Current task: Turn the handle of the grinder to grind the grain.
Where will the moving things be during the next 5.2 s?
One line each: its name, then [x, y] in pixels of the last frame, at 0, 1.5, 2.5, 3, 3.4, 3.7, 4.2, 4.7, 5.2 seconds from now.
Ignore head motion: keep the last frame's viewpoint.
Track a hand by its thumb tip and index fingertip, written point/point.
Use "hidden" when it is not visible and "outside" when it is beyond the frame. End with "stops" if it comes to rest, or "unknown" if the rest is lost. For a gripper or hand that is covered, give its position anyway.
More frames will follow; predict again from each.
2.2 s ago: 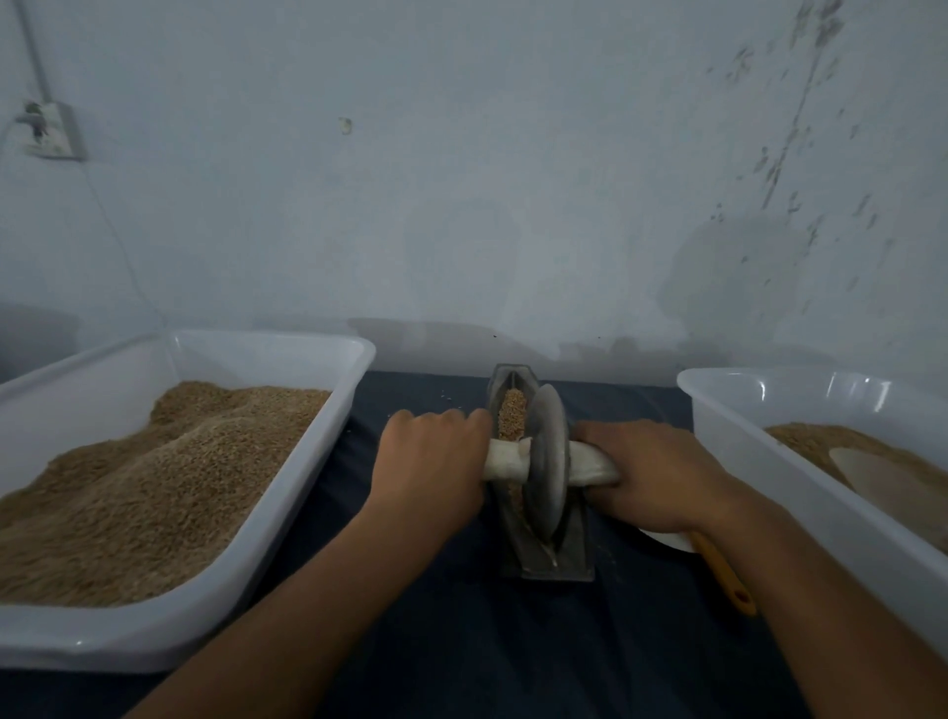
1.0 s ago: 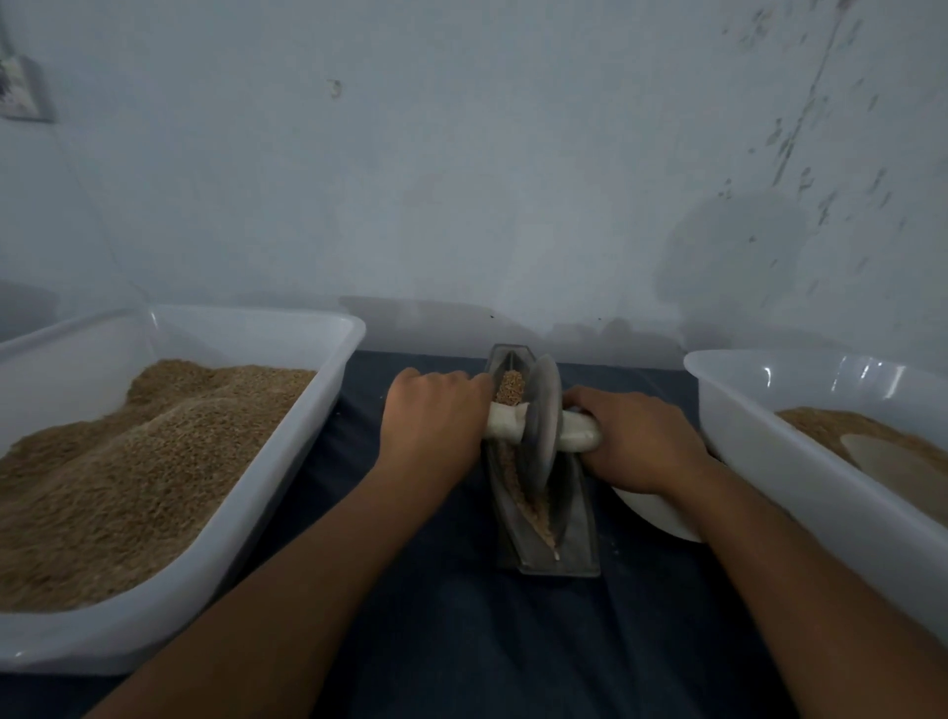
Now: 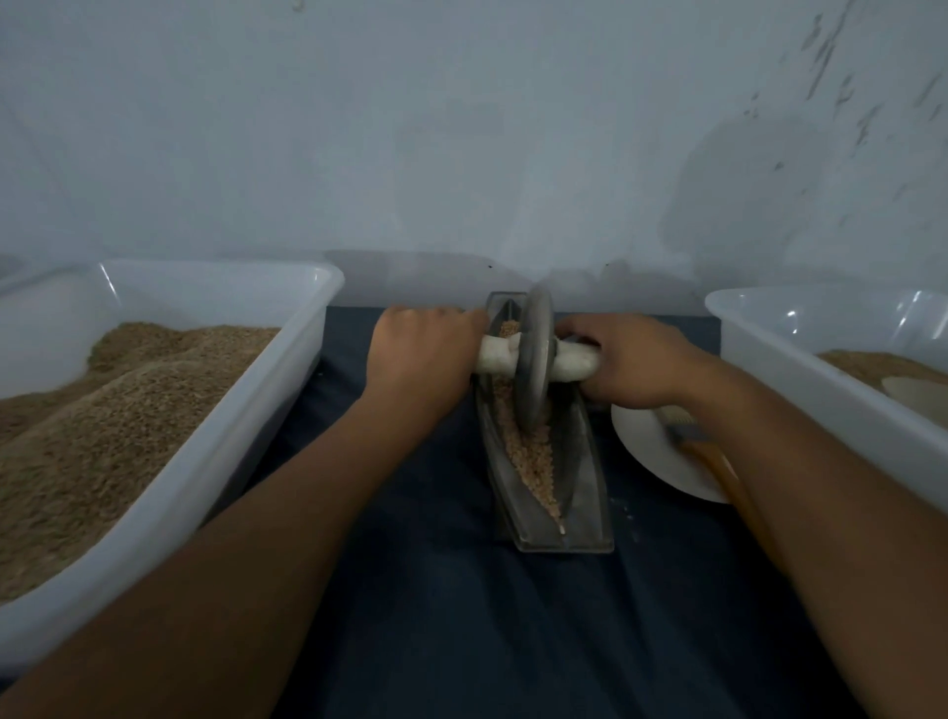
metal grinding wheel with white-wrapped handles: [535, 357] [529, 347] [539, 359] [545, 376] [550, 389] [556, 396] [557, 402] stops
left hand: [458, 353]/[461, 339] [458, 341]/[461, 331] [456, 352]/[465, 330] [453, 373]/[461, 350] [453, 385]/[461, 360] [455, 399]/[461, 366] [462, 406]/[463, 361] [465, 404]/[453, 369] [465, 395]/[459, 373]
right hand: [574, 387]/[544, 333] [566, 379]/[540, 322] [571, 386]/[546, 340] [577, 397]/[555, 357] [579, 411]/[563, 362] [584, 418]/[572, 388] [593, 440]/[606, 396] [596, 438]/[610, 403] [607, 437]/[626, 415]

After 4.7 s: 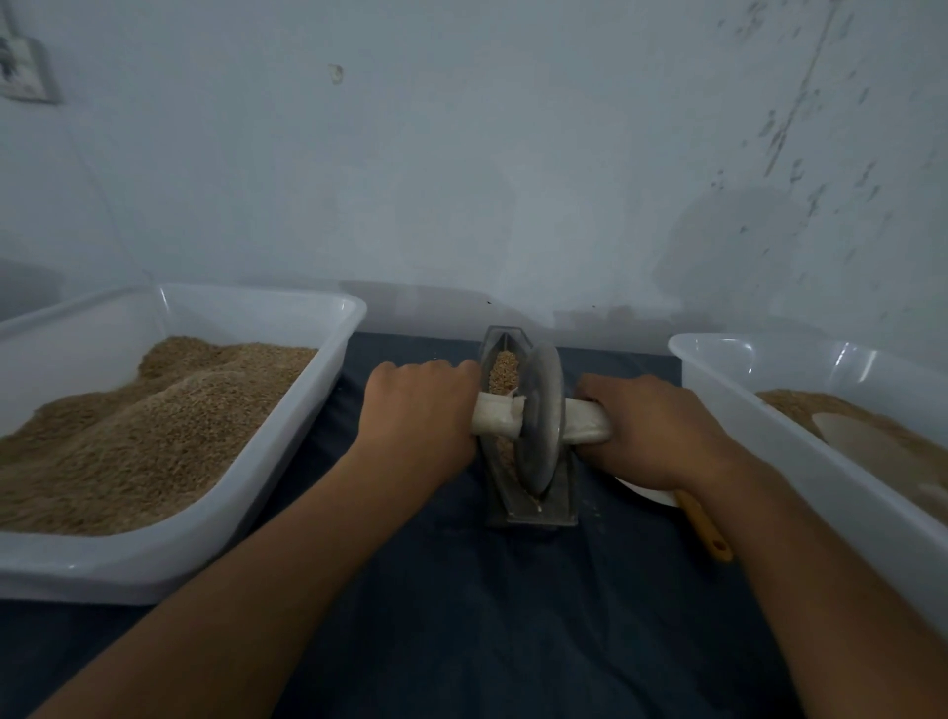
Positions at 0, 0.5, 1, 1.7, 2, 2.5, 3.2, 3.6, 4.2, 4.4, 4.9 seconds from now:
metal grinding wheel with white-wrapped handles: [542, 418] [546, 418] [544, 419] [540, 414] [537, 410] [525, 398] [517, 385] [518, 376] [522, 381] [525, 385] [530, 398]
left hand: [467, 415]/[460, 387] [469, 408]/[466, 389] [466, 411]/[463, 392] [457, 401]/[466, 390] [454, 395]/[467, 390] [467, 392]/[467, 386] [452, 381]/[455, 376] [454, 373]/[457, 367] [460, 372]/[463, 365] [459, 375]/[463, 364] [455, 394]/[464, 376]
right hand: [571, 448]/[583, 420] [580, 446]/[595, 429] [580, 453]/[588, 434] [563, 444]/[562, 419] [564, 439]/[568, 417] [562, 425]/[562, 397] [554, 410]/[532, 354] [554, 403]/[531, 352] [547, 402]/[535, 353] [550, 406]/[540, 353] [559, 416]/[548, 378]

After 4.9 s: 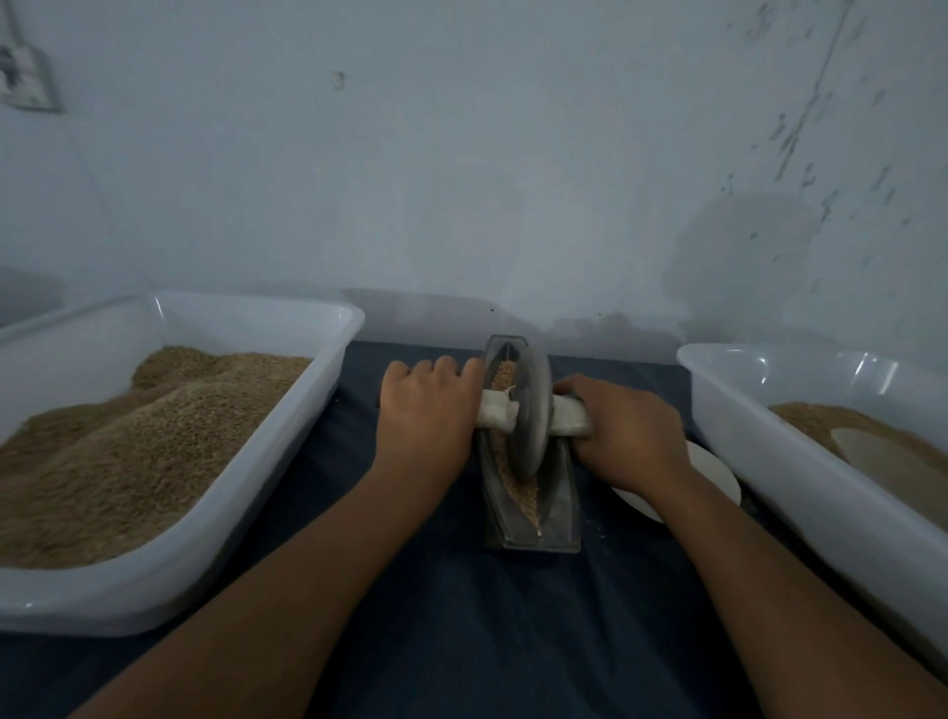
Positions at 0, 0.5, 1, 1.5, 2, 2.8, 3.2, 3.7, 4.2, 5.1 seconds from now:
metal grinding wheel with white-wrapped handles: [532, 412] [535, 426] [533, 431] [538, 431] [528, 416] [524, 399] [525, 390] [523, 387] [527, 400] [534, 422]
left hand: [454, 407]/[462, 389] [458, 429]/[461, 398] [457, 435]/[451, 412] [457, 426]/[459, 411] [456, 406]/[457, 402] [454, 381]/[460, 385] [453, 378]/[456, 377] [454, 377]/[456, 376] [455, 391]/[460, 385] [458, 423]/[457, 403]
right hand: [562, 430]/[550, 390] [570, 442]/[561, 406] [572, 443]/[561, 405] [570, 445]/[561, 408] [561, 435]/[556, 387] [563, 420]/[549, 361] [557, 411]/[546, 353] [558, 404]/[547, 352] [567, 417]/[555, 382] [575, 435]/[581, 417]

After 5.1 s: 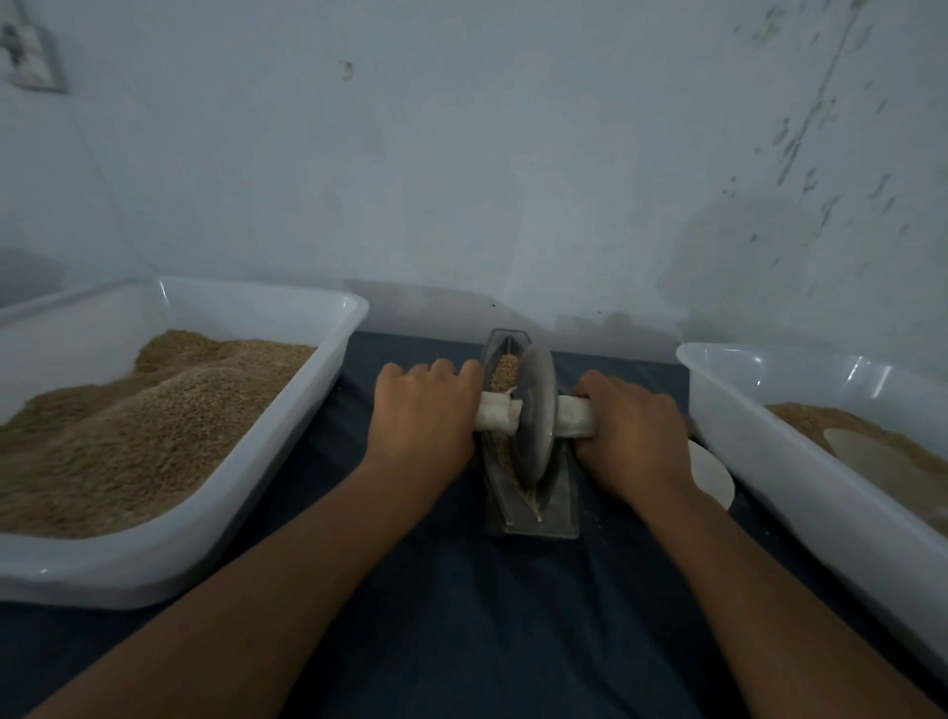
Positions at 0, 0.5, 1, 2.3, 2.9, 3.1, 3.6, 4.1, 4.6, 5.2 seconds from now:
metal grinding wheel with white-wrapped handles: [535, 414] [530, 411] [534, 399] [529, 369] [530, 374] [528, 381] [532, 398] [539, 409] [542, 419] [539, 419]
left hand: [460, 412]/[461, 392] [457, 411]/[457, 393] [458, 393]/[465, 373] [463, 368]/[476, 341] [459, 374]/[472, 350] [461, 380]/[474, 351] [465, 400]/[473, 370] [463, 414]/[472, 388] [457, 416]/[468, 389] [460, 420]/[464, 387]
right hand: [575, 428]/[581, 410] [576, 424]/[584, 413] [571, 412]/[573, 392] [563, 394]/[558, 375] [567, 391]/[568, 382] [565, 397]/[570, 388] [567, 413]/[578, 403] [574, 423]/[586, 416] [572, 451]/[591, 438] [571, 445]/[586, 436]

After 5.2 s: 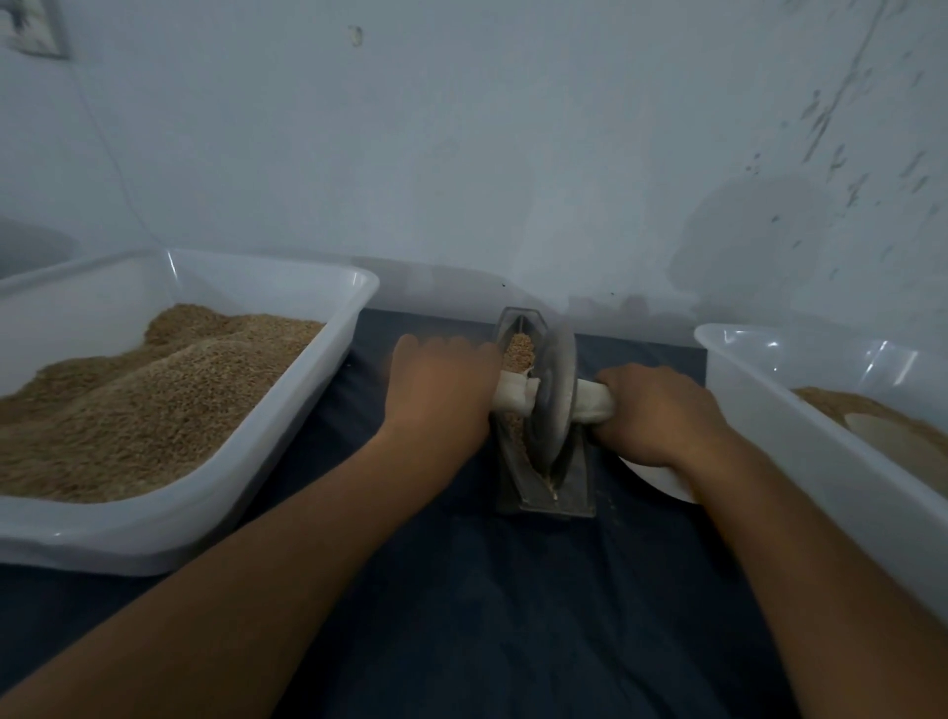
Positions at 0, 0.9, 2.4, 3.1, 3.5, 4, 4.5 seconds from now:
metal grinding wheel with white-wrapped handles: [552, 397] [543, 376] [542, 367] [549, 382] [550, 391] stops
left hand: [471, 398]/[476, 364] [467, 363]/[477, 353] [470, 358]/[477, 344] [472, 377]/[481, 351] [471, 385]/[478, 362] [472, 393]/[475, 367] [471, 396]/[473, 370]
right hand: [584, 424]/[600, 416] [584, 398]/[583, 391] [581, 394]/[591, 391] [593, 402]/[596, 405] [591, 411]/[601, 410] stops

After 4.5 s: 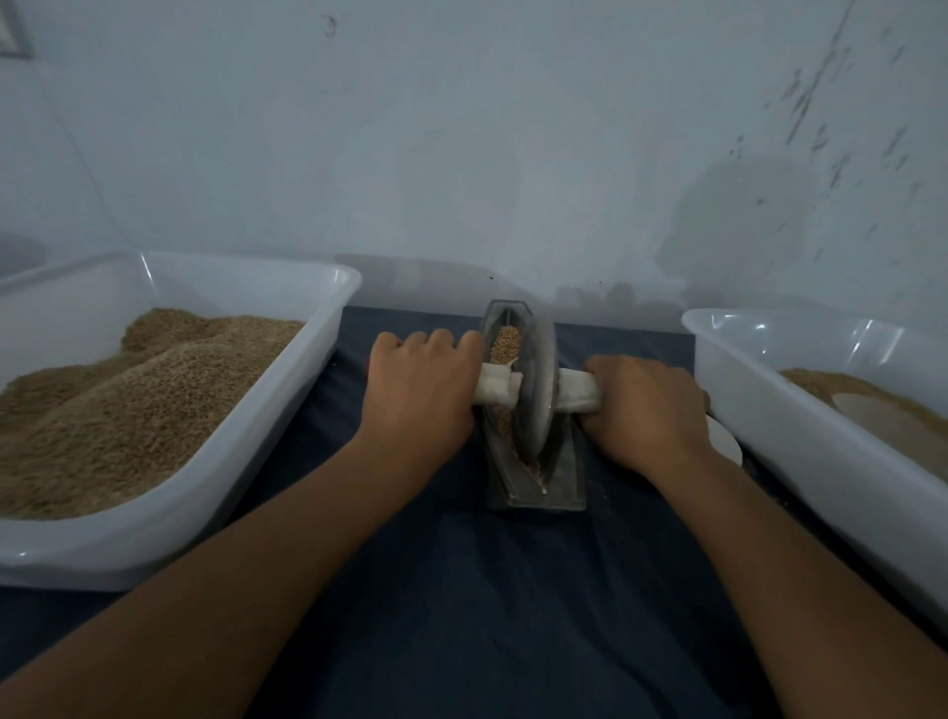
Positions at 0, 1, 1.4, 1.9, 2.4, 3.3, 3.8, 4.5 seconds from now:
metal grinding wheel with white-wrapped handles: [536, 387] [530, 368] [528, 359] [530, 361] [538, 375] [538, 381] [533, 370] [531, 357]
left hand: [459, 390]/[460, 364] [456, 360]/[462, 351] [457, 346]/[462, 339] [454, 352]/[462, 344] [456, 375]/[466, 352] [459, 377]/[465, 358] [458, 366]/[463, 351] [460, 353]/[464, 336]
right hand: [578, 399]/[593, 396] [577, 390]/[579, 388] [571, 383]/[578, 378] [576, 382]/[575, 377] [581, 395]/[581, 392] [579, 393]/[588, 395] [575, 387]/[582, 387] [572, 386]/[577, 377]

